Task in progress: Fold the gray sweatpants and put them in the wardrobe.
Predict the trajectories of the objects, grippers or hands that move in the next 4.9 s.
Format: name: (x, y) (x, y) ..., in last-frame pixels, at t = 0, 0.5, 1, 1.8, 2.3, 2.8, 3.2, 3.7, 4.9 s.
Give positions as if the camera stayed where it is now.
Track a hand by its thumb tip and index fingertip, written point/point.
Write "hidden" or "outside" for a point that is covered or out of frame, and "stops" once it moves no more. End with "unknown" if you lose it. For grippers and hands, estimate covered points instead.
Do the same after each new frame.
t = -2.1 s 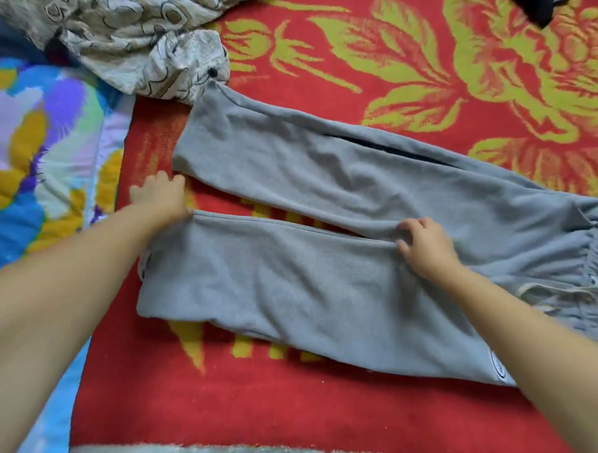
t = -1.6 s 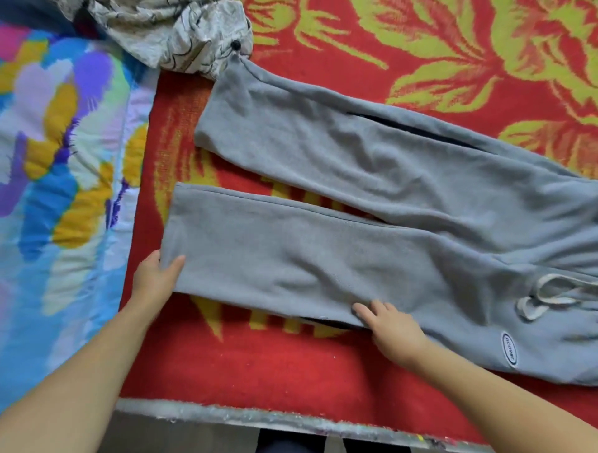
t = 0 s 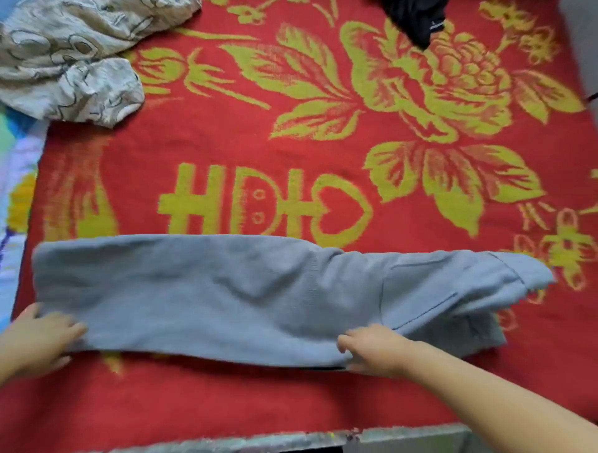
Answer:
gray sweatpants: (280, 299) (307, 305) (336, 315) (372, 311) (359, 303) (392, 317) (314, 304) (297, 299) (209, 301)
left hand: (75, 342)/(84, 329) (429, 356)/(430, 326) (407, 401)/(421, 369) (411, 309)/(399, 280) (427, 321)/(416, 291) (417, 293)/(434, 296) (392, 305)/(383, 272) (361, 306)/(347, 282) (178, 288)/(199, 284)
right hand: (346, 360)/(344, 347) (513, 291)/(532, 293) (501, 331)/(503, 319) (430, 302)/(424, 275) (526, 313)/(539, 308) (496, 313)/(491, 291) (407, 305)/(418, 277) (426, 291)/(424, 286) (219, 272)/(231, 248)

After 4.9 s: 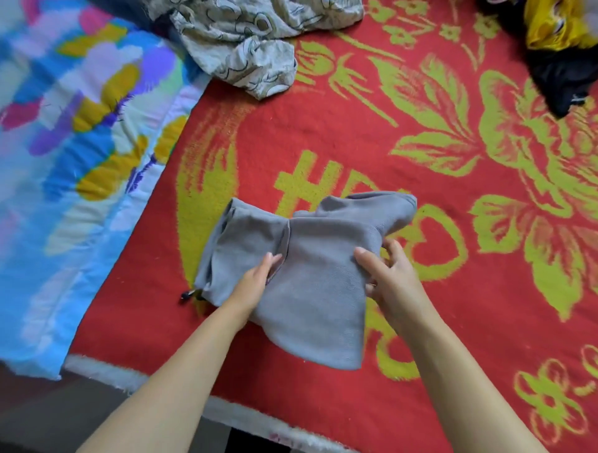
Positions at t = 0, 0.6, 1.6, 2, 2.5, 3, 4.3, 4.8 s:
gray sweatpants: (308, 276) (174, 218) (152, 254) outside hidden hidden outside outside
left hand: (274, 253)/(286, 257) (205, 236)/(190, 210) (238, 281)/(191, 243) outside/(49, 443) outside outside outside outside
right hand: (350, 251)/(357, 234) (202, 235)/(192, 207) (223, 239)/(204, 234) (105, 428)/(87, 411) outside outside outside outside

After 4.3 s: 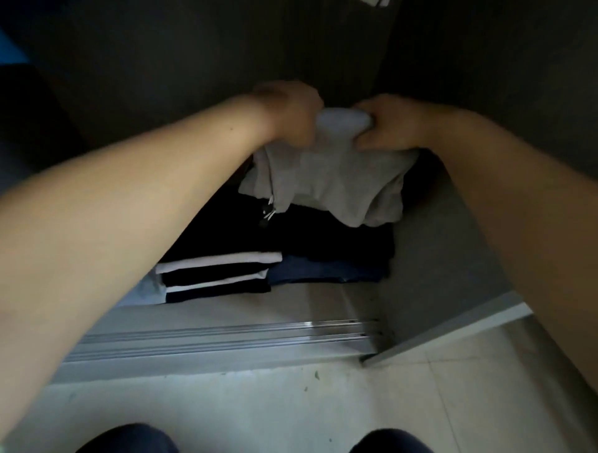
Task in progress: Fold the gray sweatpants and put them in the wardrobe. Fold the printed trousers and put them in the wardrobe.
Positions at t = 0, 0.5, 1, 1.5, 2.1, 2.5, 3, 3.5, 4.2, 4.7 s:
gray sweatpants: (332, 168) (337, 196) (342, 177) (342, 177) (342, 177) hidden hidden hidden hidden hidden
left hand: (305, 131)/(302, 127) (311, 248)/(318, 233) (322, 295)/(341, 261) (465, 419)/(495, 352) unknown
right hand: (347, 143)/(340, 129) (348, 237)/(341, 217) (362, 283)/(354, 250) outside/(584, 379) unknown

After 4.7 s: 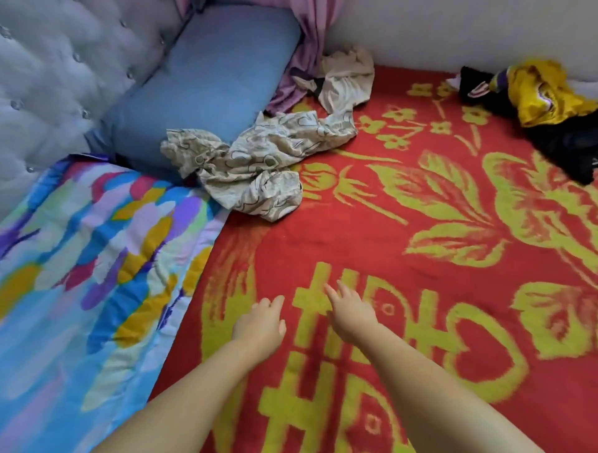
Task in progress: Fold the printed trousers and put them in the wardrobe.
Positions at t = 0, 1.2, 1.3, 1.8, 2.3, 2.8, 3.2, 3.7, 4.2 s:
beige letter-print garment: (254, 163) (272, 280) (281, 277) outside hidden hidden hidden hidden hidden
left hand: (283, 315)/(281, 292) (289, 351)/(293, 348) (314, 352)/(318, 339) outside unknown
right hand: (335, 309)/(326, 277) (335, 322)/(326, 287) (348, 348)/(334, 304) outside unknown

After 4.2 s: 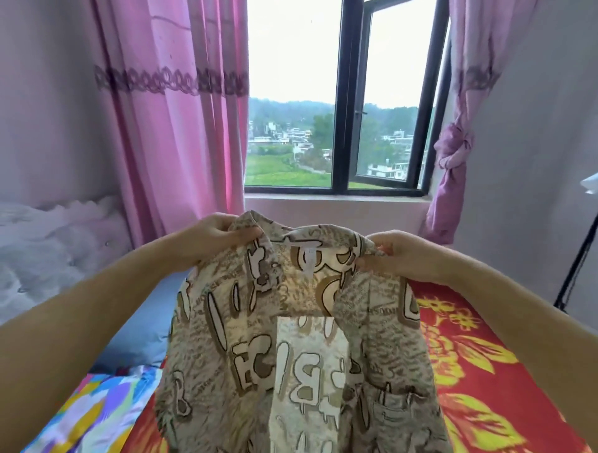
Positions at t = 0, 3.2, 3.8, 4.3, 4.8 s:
beige letter-print garment: (304, 341) (299, 347) (285, 299) (303, 318) (315, 311)
left hand: (258, 231)/(265, 245) (252, 224)/(259, 218) (217, 187)/(222, 181) (239, 221)/(244, 215) (245, 289)/(255, 282)
right hand: (353, 261)/(348, 260) (317, 331)/(330, 331) (368, 286)/(373, 297) (388, 277)/(393, 278) (401, 315)/(394, 315)

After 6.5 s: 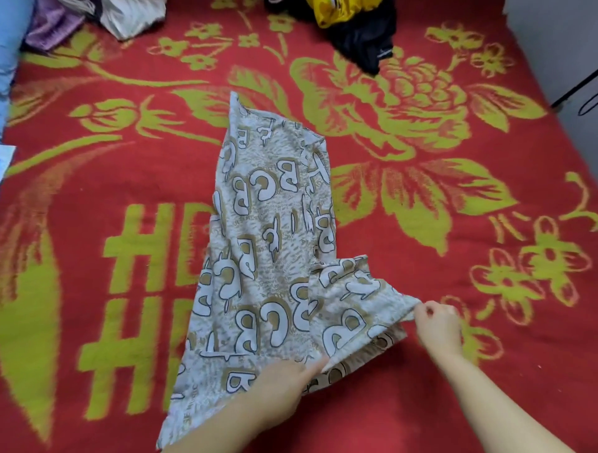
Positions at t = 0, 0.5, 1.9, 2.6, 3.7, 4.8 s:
beige letter-print garment: (276, 271) (268, 262) (263, 241) (271, 238) (268, 288) (259, 304)
left hand: (293, 375)/(329, 347) (281, 386)/(285, 350) (241, 268)/(234, 239) (226, 322)/(247, 285) (246, 314)/(238, 281) (256, 287)/(256, 264)
right hand: (420, 306)/(415, 318) (335, 270)/(334, 264) (273, 283)/(274, 258) (302, 321)/(274, 285) (305, 298)/(311, 269) (259, 289)/(260, 262)

